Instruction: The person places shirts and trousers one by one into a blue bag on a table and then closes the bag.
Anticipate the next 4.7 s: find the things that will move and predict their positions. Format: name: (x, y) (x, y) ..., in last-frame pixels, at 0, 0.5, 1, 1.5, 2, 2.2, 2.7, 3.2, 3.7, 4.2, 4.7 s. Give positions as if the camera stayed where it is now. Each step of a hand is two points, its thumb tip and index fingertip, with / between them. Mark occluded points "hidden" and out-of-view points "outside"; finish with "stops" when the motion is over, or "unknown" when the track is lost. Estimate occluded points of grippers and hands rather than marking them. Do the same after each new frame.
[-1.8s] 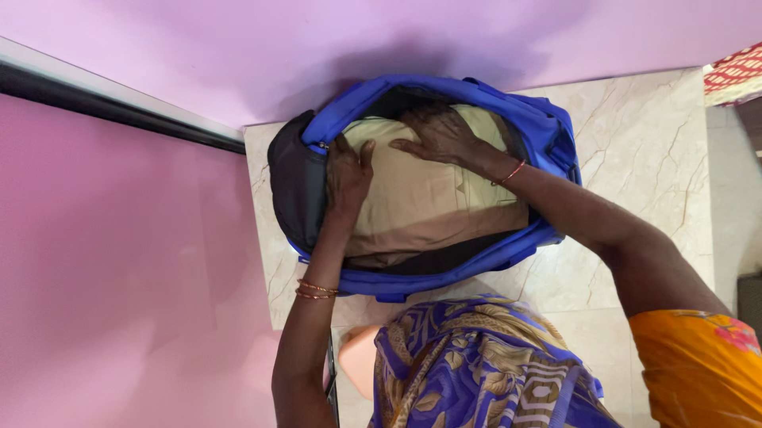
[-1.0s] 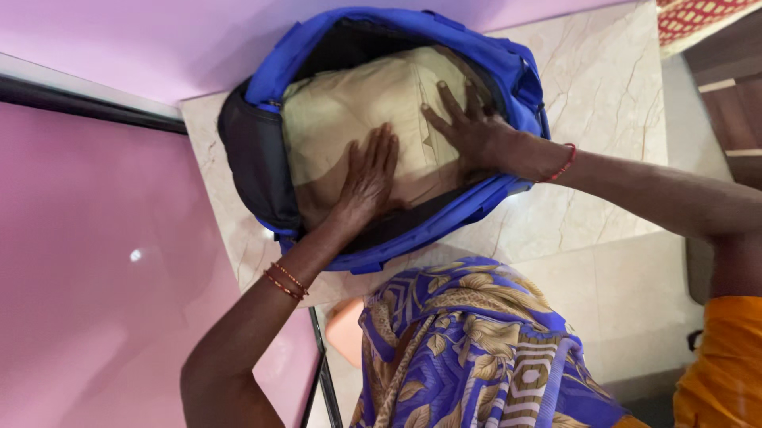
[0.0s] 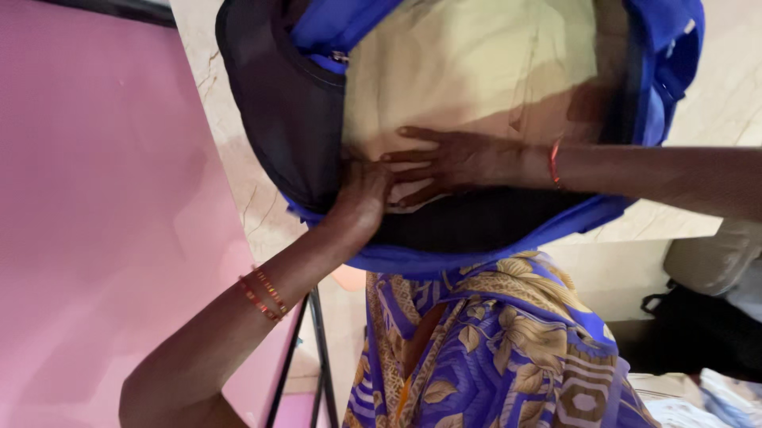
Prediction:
folded beige trousers: (474, 89) (472, 107) (467, 113) (460, 111) (428, 75) (422, 74) (418, 90) (440, 100) (439, 81) (494, 99) (489, 99)
left hand: (380, 187)/(387, 183) (355, 193)/(362, 159) (385, 91)/(355, 39) (390, 126)/(360, 26) (435, 155)/(485, 66) (462, 162)/(529, 67) (470, 153)/(518, 73) (404, 127)/(397, 8) (414, 93)/(392, 1) (379, 85)/(391, 46) (408, 195)/(401, 181)
right hand: (435, 186)/(402, 184) (379, 153)/(345, 149) (378, 55)/(371, 6) (468, 29)/outside (505, 122)/(530, 25) (520, 123)/(546, 38) (512, 123)/(526, 36) (417, 129)/(408, 34) (412, 93)/(401, 15) (399, 78)/(398, 9) (388, 156)/(357, 144)

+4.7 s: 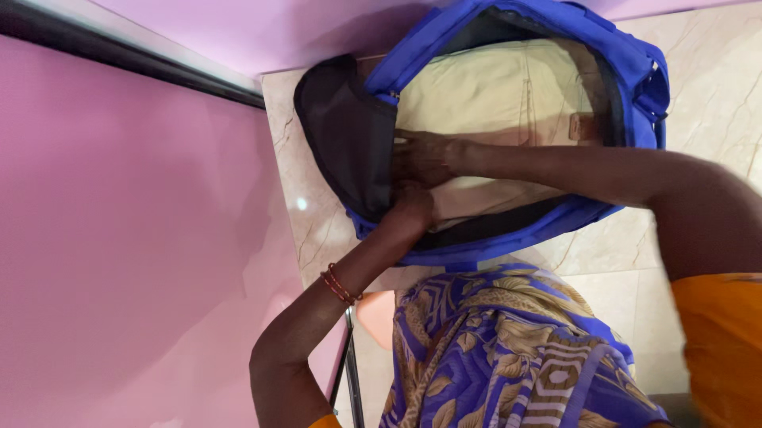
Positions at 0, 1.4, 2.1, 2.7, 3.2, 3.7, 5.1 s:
folded beige trousers: (494, 131) (490, 143) (481, 142) (459, 146) (474, 126) (483, 134) (475, 133)
left hand: (435, 220)/(428, 209) (468, 131)/(441, 78) (472, 119)/(457, 69) (477, 176)/(521, 138) (399, 189)/(397, 130) (405, 178)/(401, 130) (394, 123)/(389, 91)
right hand: (414, 187)/(387, 179) (480, 83)/(481, 73) (507, 68)/(512, 49) (550, 146)/(523, 108) (475, 203)/(438, 199) (429, 155)/(412, 136) (471, 160)/(414, 95)

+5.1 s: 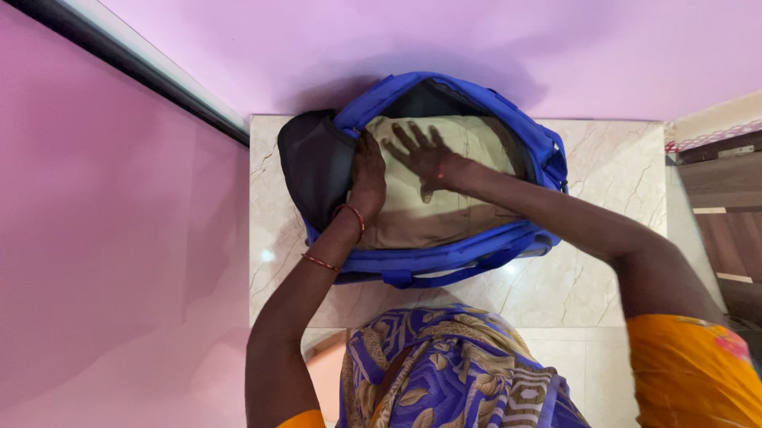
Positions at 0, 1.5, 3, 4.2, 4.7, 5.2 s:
folded beige trousers: (435, 181) (429, 186) (438, 190) (421, 191) (440, 189) (441, 195)
left hand: (367, 165)/(366, 138) (375, 241)/(372, 237) (366, 155)/(361, 142) (458, 216)/(476, 186) (395, 265)/(404, 242) (377, 240)/(377, 229)
right hand: (429, 201)/(387, 140) (385, 236)/(363, 233) (431, 197)/(409, 135) (485, 240)/(475, 190) (440, 254)/(410, 221) (387, 217)/(370, 206)

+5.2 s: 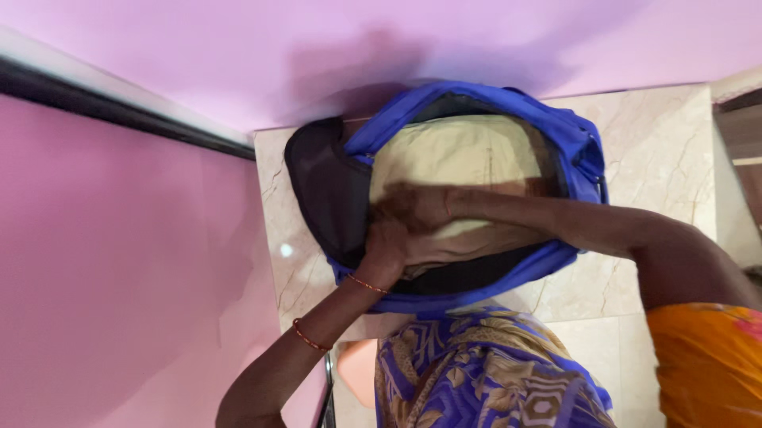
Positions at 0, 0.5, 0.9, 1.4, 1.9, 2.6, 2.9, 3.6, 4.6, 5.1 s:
folded beige trousers: (458, 188) (466, 182) (449, 184) (453, 186) (436, 183) (468, 196) (470, 186) (457, 197) (447, 180) (450, 180)
left hand: (396, 239)/(394, 228) (398, 193)/(396, 178) (392, 162)/(394, 150) (400, 167)/(388, 130) (426, 226)/(424, 160) (409, 162)/(400, 142) (398, 159)/(395, 139) (370, 183)/(365, 167) (479, 228)/(479, 153) (438, 246)/(440, 247)
right hand: (404, 217)/(386, 206) (398, 171)/(382, 144) (397, 165)/(391, 137) (471, 125)/(475, 114) (477, 215)/(468, 143) (342, 117)/(357, 113) (424, 143)/(419, 140) (381, 172)/(369, 151) (497, 184)/(500, 129) (507, 239)/(501, 228)

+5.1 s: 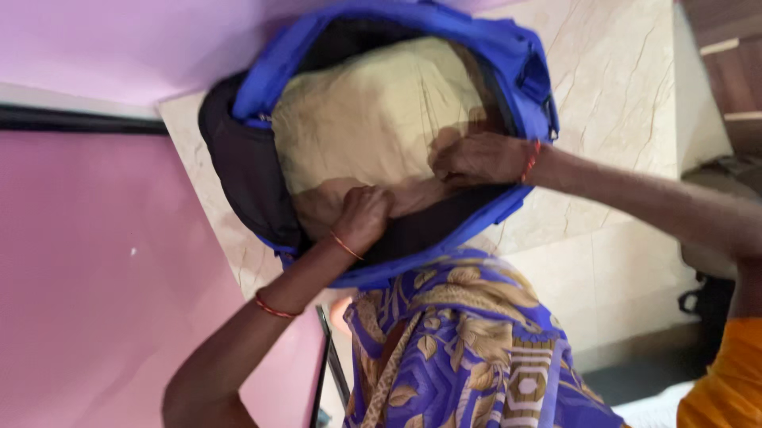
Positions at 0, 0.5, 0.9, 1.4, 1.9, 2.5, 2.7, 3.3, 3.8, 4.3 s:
folded beige trousers: (383, 131) (388, 136) (402, 127) (394, 130) (395, 136) (382, 134) (383, 136) (397, 138) (395, 143) (394, 131)
left hand: (384, 207)/(386, 208) (383, 220)/(385, 221) (351, 235)/(358, 234) (354, 225)/(350, 221) (307, 134)/(302, 99) (310, 180)/(313, 134) (309, 179)/(315, 136) (389, 209)/(385, 215) (350, 124)/(322, 84) (334, 95)/(304, 71)
right hand: (453, 190)/(447, 177) (449, 203)/(448, 195) (368, 218)/(340, 215) (302, 162)/(293, 160) (439, 148)/(409, 52) (465, 135)/(436, 99) (464, 128)/(433, 91) (410, 212)/(419, 198) (360, 132)/(335, 99) (402, 73)/(401, 39)

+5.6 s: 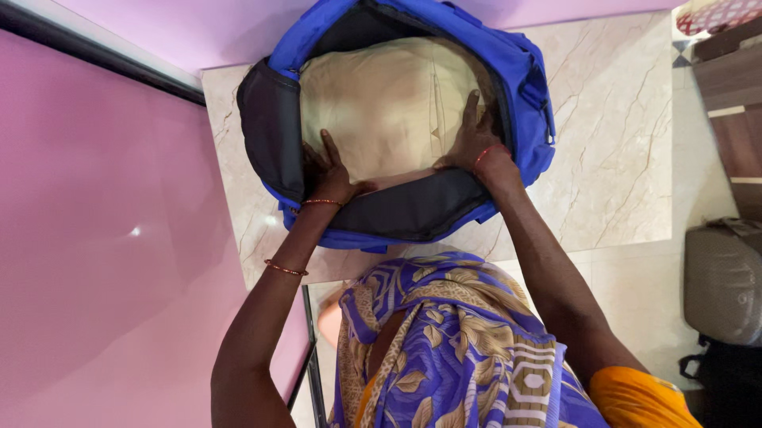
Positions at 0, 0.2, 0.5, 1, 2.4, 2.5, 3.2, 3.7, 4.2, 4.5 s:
folded beige trousers: (391, 113) (389, 106) (401, 122) (425, 127) (416, 134) (418, 134) (404, 127) (410, 136) (422, 142) (421, 141)
left hand: (377, 188)/(320, 133) (376, 183)/(315, 129) (365, 128)/(336, 104) (362, 111)/(334, 82) (349, 79)/(331, 70) (352, 82)/(334, 73) (395, 199)/(359, 123) (379, 182)/(345, 123) (381, 186)/(341, 121) (378, 183)/(342, 108)
right hand: (436, 158)/(479, 98) (446, 139)/(478, 94) (430, 145)/(430, 95) (353, 128)/(332, 96) (450, 62)/(454, 59) (451, 60)/(458, 53) (460, 156)/(477, 102) (432, 186)/(389, 159) (378, 154)/(350, 132) (363, 145)/(347, 125)

